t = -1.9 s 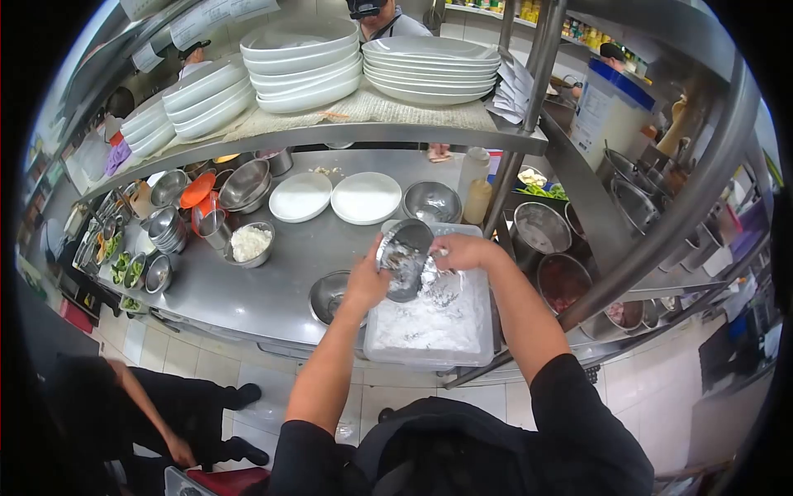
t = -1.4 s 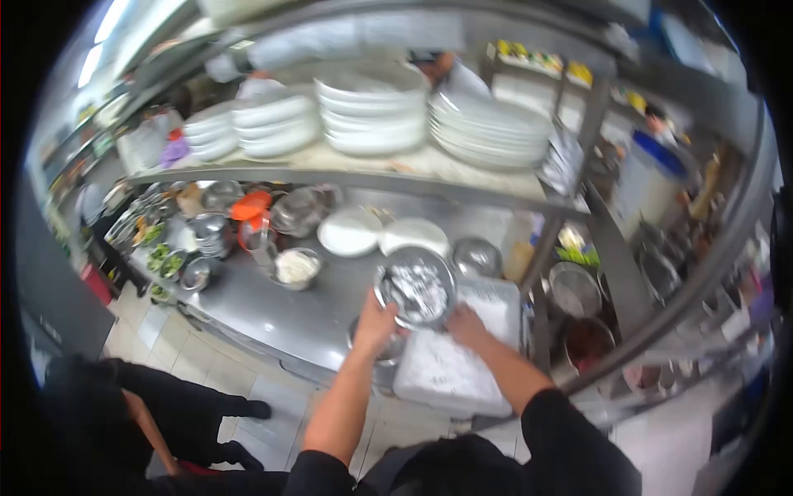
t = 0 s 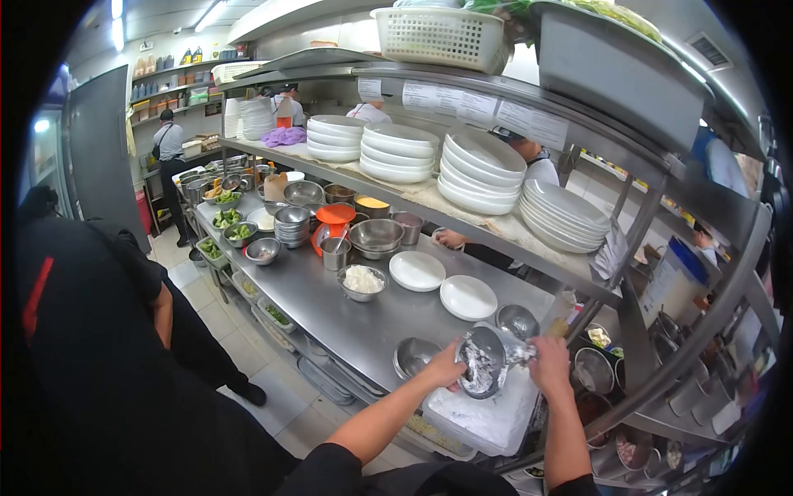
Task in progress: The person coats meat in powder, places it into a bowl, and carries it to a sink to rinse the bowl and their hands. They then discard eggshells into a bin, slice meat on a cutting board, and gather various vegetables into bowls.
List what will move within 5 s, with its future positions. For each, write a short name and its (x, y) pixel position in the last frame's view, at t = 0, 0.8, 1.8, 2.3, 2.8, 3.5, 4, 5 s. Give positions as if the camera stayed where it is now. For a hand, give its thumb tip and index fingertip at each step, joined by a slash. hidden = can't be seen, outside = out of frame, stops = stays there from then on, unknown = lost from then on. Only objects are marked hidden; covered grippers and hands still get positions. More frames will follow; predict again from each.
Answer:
steel bowl of powder-coated meat: (481, 362) (476, 387) (433, 370) (337, 323) (288, 278) (207, 237) (211, 209) (172, 187)
left hand: (462, 366)/(457, 337) (454, 397)/(449, 384) (326, 414)/(323, 412) (237, 415)/(241, 418) (222, 352)/(226, 358) (196, 278)/(197, 285) (181, 254)/(181, 261) (163, 211)/(158, 217)
right hand: (533, 362)/(532, 343) (514, 386)/(516, 381) (469, 375)/(466, 379) (372, 321)/(371, 324) (313, 278)/(311, 280) (225, 235)/(224, 239) (225, 207)/(226, 210) (182, 184)/(180, 186)

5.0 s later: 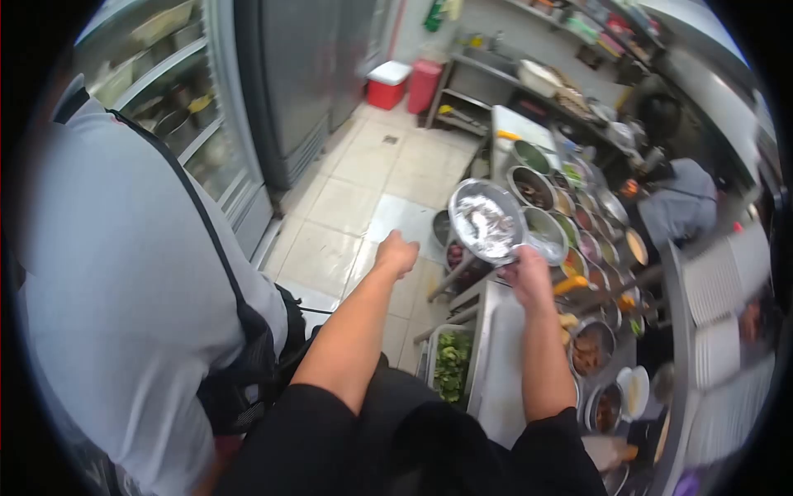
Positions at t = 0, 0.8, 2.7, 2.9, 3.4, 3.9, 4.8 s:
steel bowl of powder-coated meat: (487, 221) (447, 101) hidden hidden hidden hidden hidden
left hand: (415, 248)/(395, 236) (252, 230)/(249, 238) (497, 73)/(496, 77) (503, 65)/(501, 68) (497, 50)/(494, 49) (498, 49)/(498, 50) (496, 42)/(500, 45)
right hand: (516, 246)/(507, 246) (453, 131)/(447, 137) (548, 89)/(545, 89) (528, 67)/(526, 67) (513, 55)/(511, 56) (503, 47)/(501, 47) (499, 46)/(497, 47)

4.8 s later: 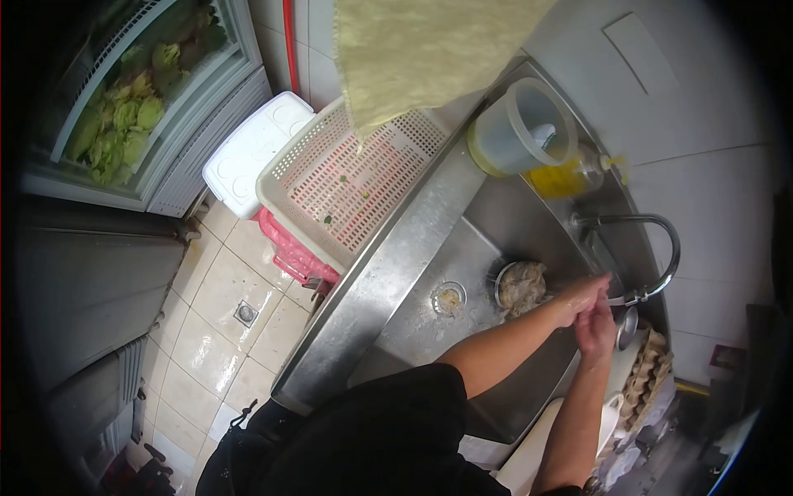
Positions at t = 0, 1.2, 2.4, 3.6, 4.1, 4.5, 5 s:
left hand: (609, 279)/(608, 290) (608, 276)/(609, 276) (597, 278)/(603, 292) (580, 240)/(577, 236) (596, 249)/(596, 238) (546, 273)/(546, 262) (470, 303)/(469, 286)
right hand: (602, 294)/(595, 283) (605, 283)/(599, 281) (596, 282)/(586, 289) (483, 444)/(498, 440) (471, 457)/(498, 449) stops

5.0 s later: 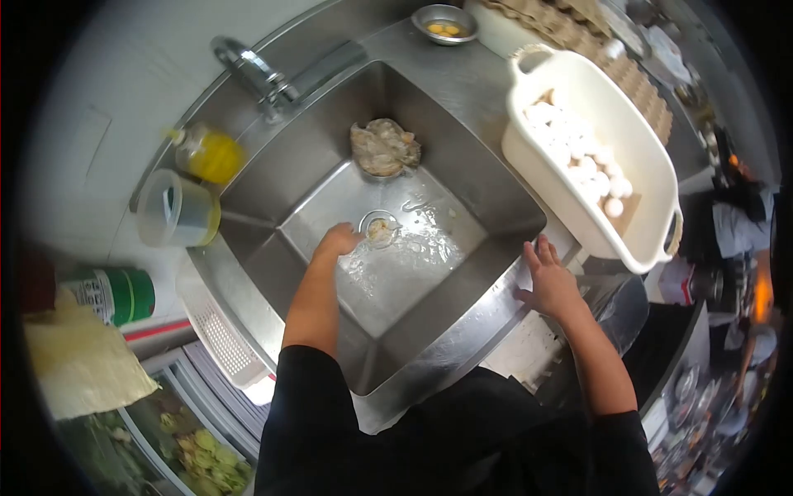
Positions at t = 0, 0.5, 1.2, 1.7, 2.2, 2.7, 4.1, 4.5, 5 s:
round metal sink strainer: (379, 228) (379, 228) (372, 230) (376, 228) (374, 229) (376, 230) (651, 331) (509, 305) (376, 229)
left hand: (360, 231)/(349, 224) (292, 303)/(258, 281) (285, 308)/(265, 292) (284, 308)/(265, 292) (283, 307)/(264, 292) (284, 308)/(266, 293) (281, 298)/(264, 285) (285, 306)/(269, 296) (283, 307)/(265, 294)
right hand: (518, 292)/(529, 248) (421, 233)/(436, 203) (374, 236)/(371, 218) (380, 236)/(400, 217) (389, 247)/(383, 236) (392, 249)/(384, 239) (642, 330)/(640, 334) (504, 310)/(506, 303) (388, 244)/(379, 233)

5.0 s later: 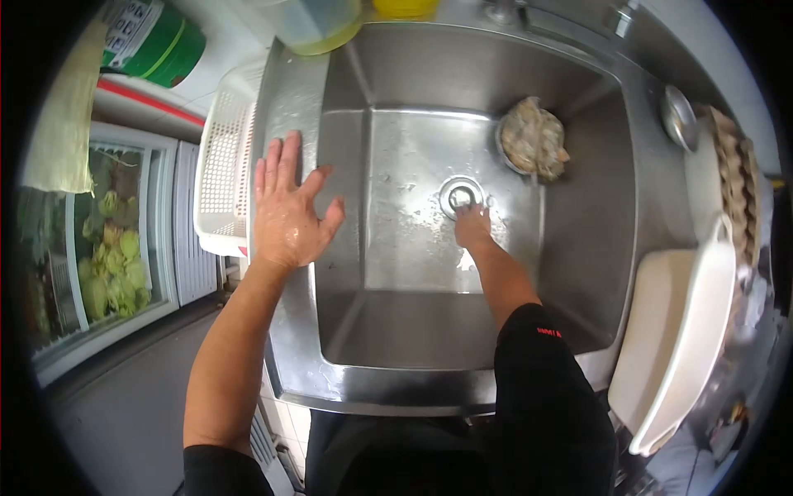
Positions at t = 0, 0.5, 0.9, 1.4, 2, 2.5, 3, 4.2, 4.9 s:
chrome gooseneck faucet: (627, 12) (627, 12) (627, 12) outside outside stops
right hand: (461, 222)/(461, 204) (548, 54)/(555, 49) (535, 9)/(544, 8) outside (376, 130)/(386, 137) (429, 233)/(430, 230) (427, 236)/(423, 230) (491, 198)/(509, 200) (464, 284)/(467, 280)

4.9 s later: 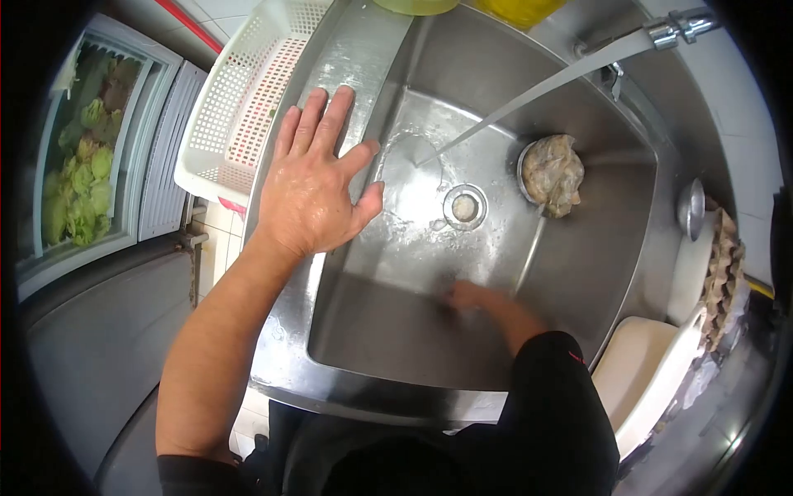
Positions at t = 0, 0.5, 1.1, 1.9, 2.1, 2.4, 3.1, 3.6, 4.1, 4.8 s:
round metal sink strainer: (465, 207) (465, 207) (462, 206) (536, 224) (565, 292) (613, 394) outside (536, 443) (497, 247) (474, 212)
left hand: (367, 185)/(366, 148) (368, 185)/(365, 148) (365, 194)/(360, 153) (526, 107)/(519, 89) (594, 90)/(586, 92) (609, 59)/(611, 70) (515, 252)/(503, 237) (452, 391)/(433, 363) (456, 395)/(440, 370) (415, 353)/(390, 333)
right hand: (445, 291)/(446, 286) (417, 237)/(419, 230) (455, 240)/(460, 218) (519, 243)/(518, 233) (547, 320)/(551, 307) (581, 428)/(591, 425) outside (530, 471)/(533, 470) (506, 288)/(502, 278) (530, 179)/(545, 164)

